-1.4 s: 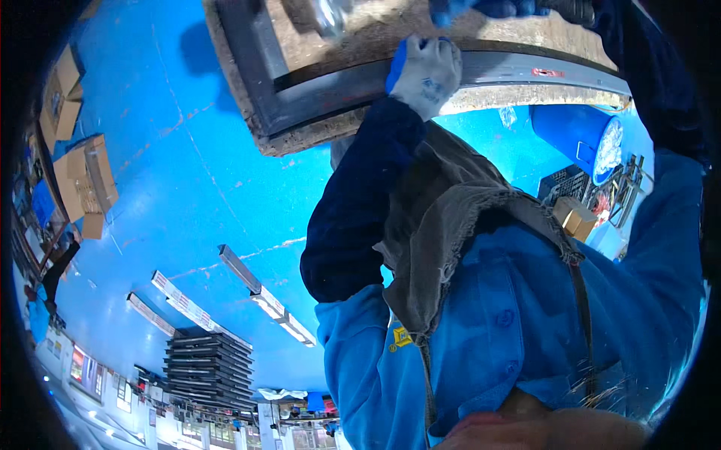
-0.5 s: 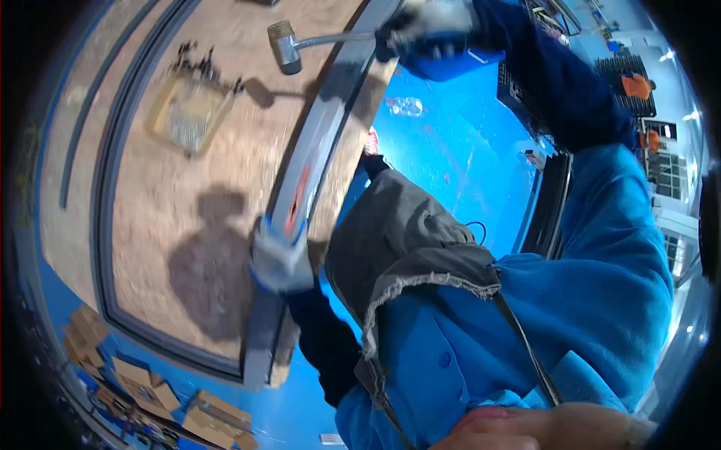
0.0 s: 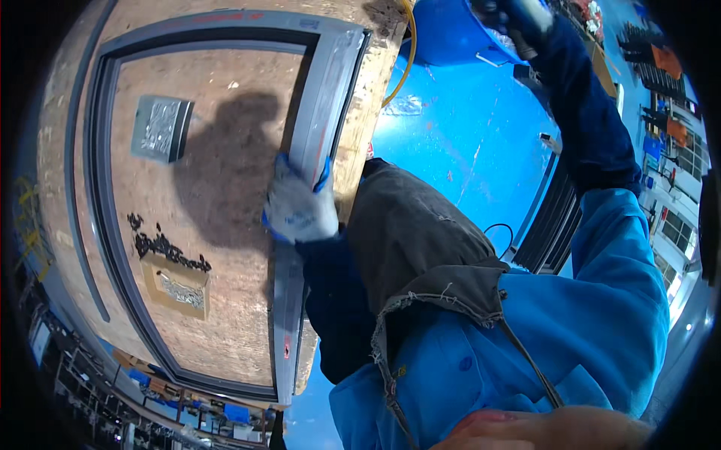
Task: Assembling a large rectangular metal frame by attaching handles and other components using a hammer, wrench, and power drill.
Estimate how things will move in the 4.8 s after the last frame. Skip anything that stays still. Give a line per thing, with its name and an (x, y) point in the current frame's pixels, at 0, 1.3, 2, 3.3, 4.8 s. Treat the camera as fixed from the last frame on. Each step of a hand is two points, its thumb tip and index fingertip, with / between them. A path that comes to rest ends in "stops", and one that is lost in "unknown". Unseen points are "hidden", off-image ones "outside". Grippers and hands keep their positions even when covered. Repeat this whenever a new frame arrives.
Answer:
metal hammer with black grip: (487, 11) (437, 9) (431, 14) outside hidden
left hand: (332, 168)/(281, 159) (355, 75)/(334, 14) (353, 61)/(319, 1) (356, 129)/(309, 98) (296, 344)/(265, 350)
right hand: outside (455, 33)/(450, 56) (473, 44)/(460, 37) outside (317, 330)/(318, 328)

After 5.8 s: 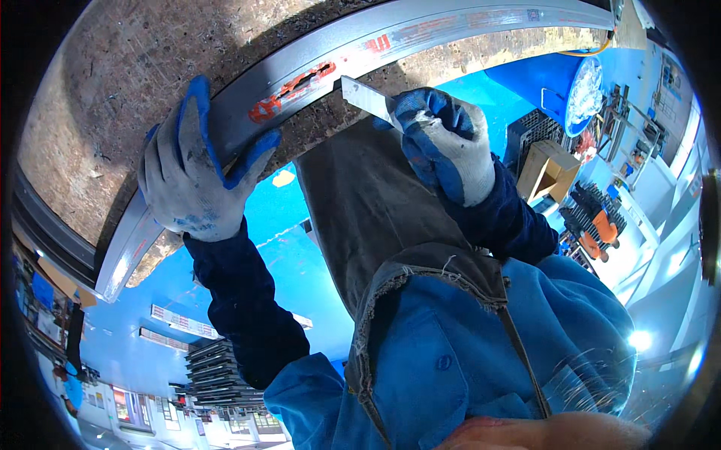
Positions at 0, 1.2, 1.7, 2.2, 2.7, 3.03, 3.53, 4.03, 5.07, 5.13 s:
flat steel knife blade: (368, 99) (394, 92) (436, 62) (422, 44) (347, 140) (362, 113) (402, 44) outside (628, 90) (629, 91)
red-printed strip of protective film: (310, 81) (355, 44) (348, 54) (349, 53) (161, 182) (154, 176) (140, 165) (284, 68) hidden hidden
left hand: (276, 130)/(201, 84) (304, 67)/(309, 44) (344, 83)/(293, 44) (331, 81)/(330, 64) (143, 217)/(164, 235) (205, 196)/(198, 187) (174, 211)/(170, 215) (255, 163)/(195, 131) (523, 19)/outside (515, 13)/outside
right hand: (407, 121)/(397, 119) (431, 103)/(400, 119) (457, 95)/(438, 92) (438, 84)/(427, 49) (375, 173)/(364, 140) (319, 154)/(310, 126) (379, 104)/(406, 40) (344, 81)/(357, 29) (621, 108)/(622, 108) (624, 89)/(624, 87)

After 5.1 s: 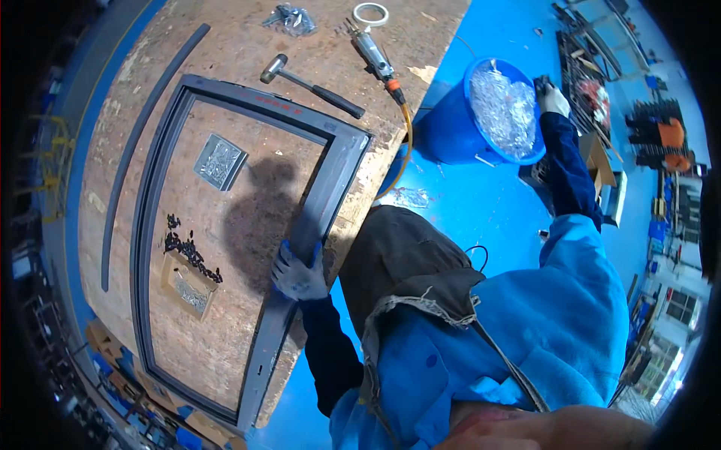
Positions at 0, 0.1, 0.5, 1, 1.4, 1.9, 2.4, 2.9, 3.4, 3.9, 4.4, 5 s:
metal hammer with black grip: (313, 88) (313, 88) (313, 88) (224, 82) (204, 311) (237, 424) (260, 434) (262, 425) (264, 429) (240, 260) (270, 155) (314, 59)
left hand: (319, 248)/(283, 247) (315, 247)/(282, 249) (322, 247)/(289, 244) (267, 384)/(237, 388) (256, 385)/(246, 382) (253, 385)/(245, 383) (229, 423)/(222, 425) (220, 405)/(202, 406) (219, 405)/(204, 406) (273, 369)/(247, 363) (294, 326)/(263, 317) (282, 293)/(267, 285)
right hand: (526, 86)/(529, 82) (503, 70)/(503, 65) (342, 46)/(340, 34) (240, 55)/(237, 52) (201, 417)/(202, 418) (206, 409)/(206, 409) (264, 427)/(261, 419) (271, 426)/(272, 410) (272, 428)/(274, 416) (265, 268)/(250, 254) (319, 39)/(316, 29) (365, 44)/(364, 34)

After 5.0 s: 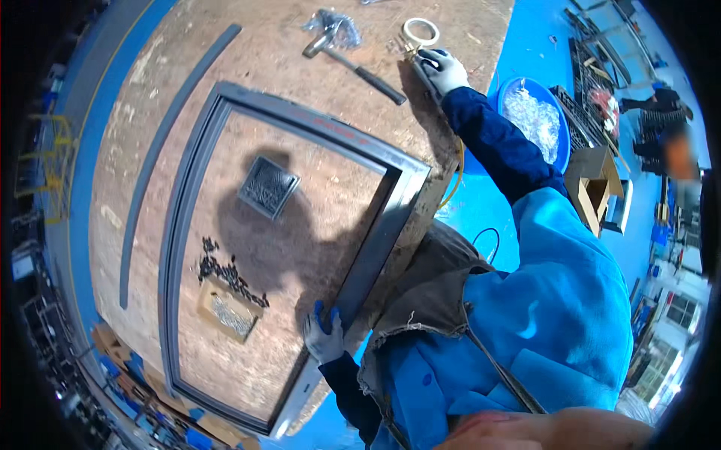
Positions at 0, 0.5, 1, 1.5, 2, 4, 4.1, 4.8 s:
flat steel knife blade: hidden (436, 61) (452, 60) (468, 41) (369, 10) (457, 16) stops
gray window handle with black base and metal fork: (332, 28) (332, 28) (322, 19) (355, 37) (358, 30) (425, 107) (427, 108) (544, 90)
clear plastic bag: (333, 29) (333, 29) (323, 22) (356, 39) (356, 36) (426, 117) (428, 119) (536, 95)
left hand: (338, 312)/(320, 304) (348, 65)/(324, 66) (324, 25)/(306, 30) (349, 19)/(328, 24) (363, 33)/(349, 21) (410, 120)/(393, 101) (412, 121)/(396, 104) (553, 127)/(544, 135)
right hand: (426, 64)/(425, 53) (438, 73)/(449, 72) (445, 73)/(449, 69) (458, 54)/(455, 44) (386, 35)/(376, 17) (435, 93)/(426, 62) (444, 98)/(437, 59) (560, 91)/(539, 72)

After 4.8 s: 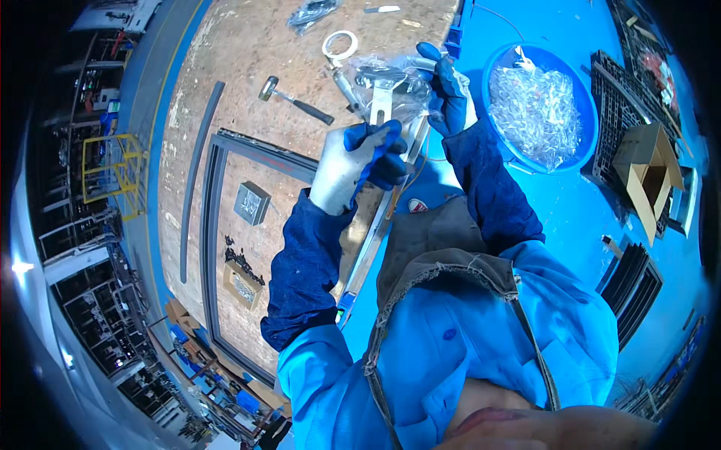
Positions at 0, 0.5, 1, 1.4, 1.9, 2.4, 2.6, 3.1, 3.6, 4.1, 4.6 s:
gray window handle with black base and metal fork: (386, 81) (479, 40) (527, 62) (585, 83) (452, 136) (318, 338) (310, 351) (277, 342) (269, 339) (275, 357) (277, 369)
clear plastic bag: (386, 90) (473, 46) (520, 38) (529, 102) hidden hidden hidden hidden hidden hidden hidden
left hand: (388, 127)/(397, 137) (486, 75)/(486, 81) (464, 8)/(478, 23) (505, 83)/(508, 89) (456, 158)/(430, 133) (314, 358)/(311, 341) (309, 372)/(304, 356) (290, 358)/(290, 351) (283, 356)/(276, 350) (275, 375)/(267, 364) (275, 373)/(274, 364)
right hand: (446, 61)/(422, 48) (520, 45)/(500, 31) (560, 70)/(542, 54) (608, 96)/(593, 79) (469, 124)/(462, 136) (332, 341)/(316, 330) (323, 353)/(308, 343) (287, 350)/(269, 335) (277, 346)/(265, 331) (281, 362)/(273, 353) (281, 374)/(268, 356)

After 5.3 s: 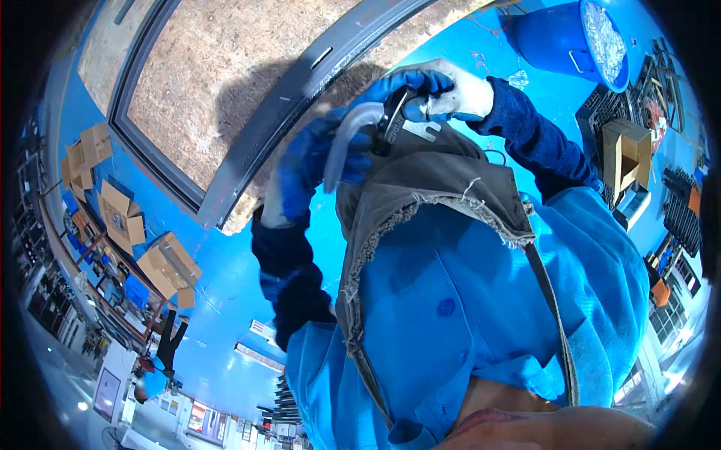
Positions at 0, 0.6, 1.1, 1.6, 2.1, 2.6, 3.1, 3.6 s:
gray window handle with black base and metal fork: (383, 119) (386, 142) (380, 137) (386, 131) (356, 96) (401, 87) (369, 49) (250, 58)
left hand: (300, 120)/(350, 117) (365, 166)/(361, 141) (364, 159)/(366, 137) (354, 132)/(360, 113) (357, 106)/(335, 85) (398, 114)/(370, 83) (376, 60)/(344, 35) (263, 67)/(218, 54)
right hand: (425, 120)/(375, 90) (399, 147)/(372, 123) (392, 139)/(366, 126) (393, 119)/(372, 112) (369, 75)/(355, 64) (440, 112)/(383, 52) (472, 31)/(462, 4) outside

